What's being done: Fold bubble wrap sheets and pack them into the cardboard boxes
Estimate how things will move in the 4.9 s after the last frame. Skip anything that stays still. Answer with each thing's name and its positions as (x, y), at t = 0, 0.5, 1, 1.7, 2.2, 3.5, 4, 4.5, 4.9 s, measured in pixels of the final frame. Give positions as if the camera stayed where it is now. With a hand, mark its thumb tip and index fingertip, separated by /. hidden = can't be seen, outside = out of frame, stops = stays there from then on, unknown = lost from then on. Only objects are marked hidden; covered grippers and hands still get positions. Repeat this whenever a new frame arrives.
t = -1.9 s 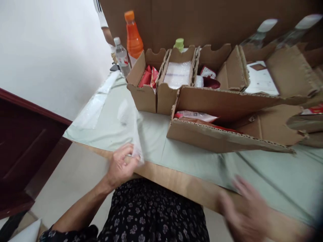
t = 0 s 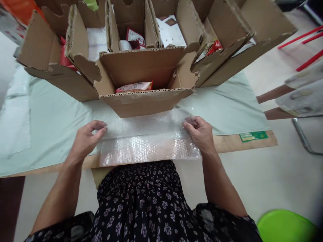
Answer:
clear bubble wrap sheet: (149, 138) (147, 137) (147, 138) (146, 141) (142, 148) (143, 147) (144, 142) (144, 140) (146, 140)
left hand: (104, 128)/(103, 126) (138, 144)/(143, 135) (140, 152)/(144, 140) (132, 148)/(134, 136) (127, 155)/(125, 139) (111, 172)/(109, 152) (105, 151)/(105, 150) (105, 150)/(100, 147) (102, 150)/(99, 152)
right hand: (183, 122)/(185, 120) (157, 136)/(155, 126) (154, 139)/(154, 127) (158, 139)/(159, 127) (169, 164)/(173, 142) (185, 137)/(187, 134) (183, 138)/(187, 129) (183, 134)/(190, 123) (182, 135)/(189, 136)

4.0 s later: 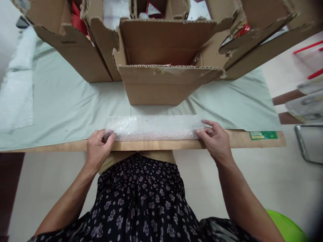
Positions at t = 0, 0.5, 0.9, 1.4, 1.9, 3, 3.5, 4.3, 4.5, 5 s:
clear bubble wrap sheet: (155, 128) (155, 127) (159, 128) (124, 120) (113, 120) (115, 110) (118, 115) (121, 127) (116, 134) (147, 131)
left hand: (112, 134)/(112, 134) (112, 134)/(107, 131) (110, 133)/(107, 135) (99, 85)/(102, 80) (108, 142)/(113, 123) (115, 140)/(113, 131) (111, 132)/(111, 125) (109, 138)/(108, 129) (113, 137)/(115, 127) (136, 140)/(135, 118)
right hand: (195, 129)/(199, 121) (194, 125)/(202, 116) (195, 126)/(202, 128) (143, 152)/(135, 137) (126, 152)/(119, 149) (125, 135)/(119, 133) (126, 137)/(120, 132) (126, 130)/(123, 126) (126, 135)/(125, 130) (160, 129)/(156, 127)

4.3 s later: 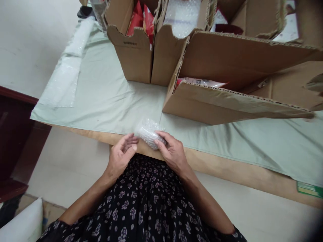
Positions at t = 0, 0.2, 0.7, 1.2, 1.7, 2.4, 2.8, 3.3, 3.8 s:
clear bubble wrap sheet: (150, 134) (145, 141) (187, 155) (260, 82) (236, 88) (238, 91) (238, 91) (258, 69) (152, 102)
wide open cardboard box with snack packets: (236, 82) (236, 82) (236, 82) (236, 82) (236, 82) (236, 82) (225, 91) (246, 66) (126, 102)
left hand: (136, 143)/(135, 132) (143, 144)/(143, 132) (167, 156)/(174, 136) (156, 140)/(163, 137) (155, 139)/(162, 138) (157, 131)/(161, 121) (185, 118)/(181, 96) (170, 117)/(158, 81) (85, 108)/(94, 99)
right hand: (154, 139)/(150, 133) (155, 145)/(152, 138) (204, 158)/(196, 152) (279, 69)/(273, 76) (252, 85)/(249, 90) outside (232, 125)/(230, 123) (233, 125)/(239, 122) (147, 145)/(158, 116)

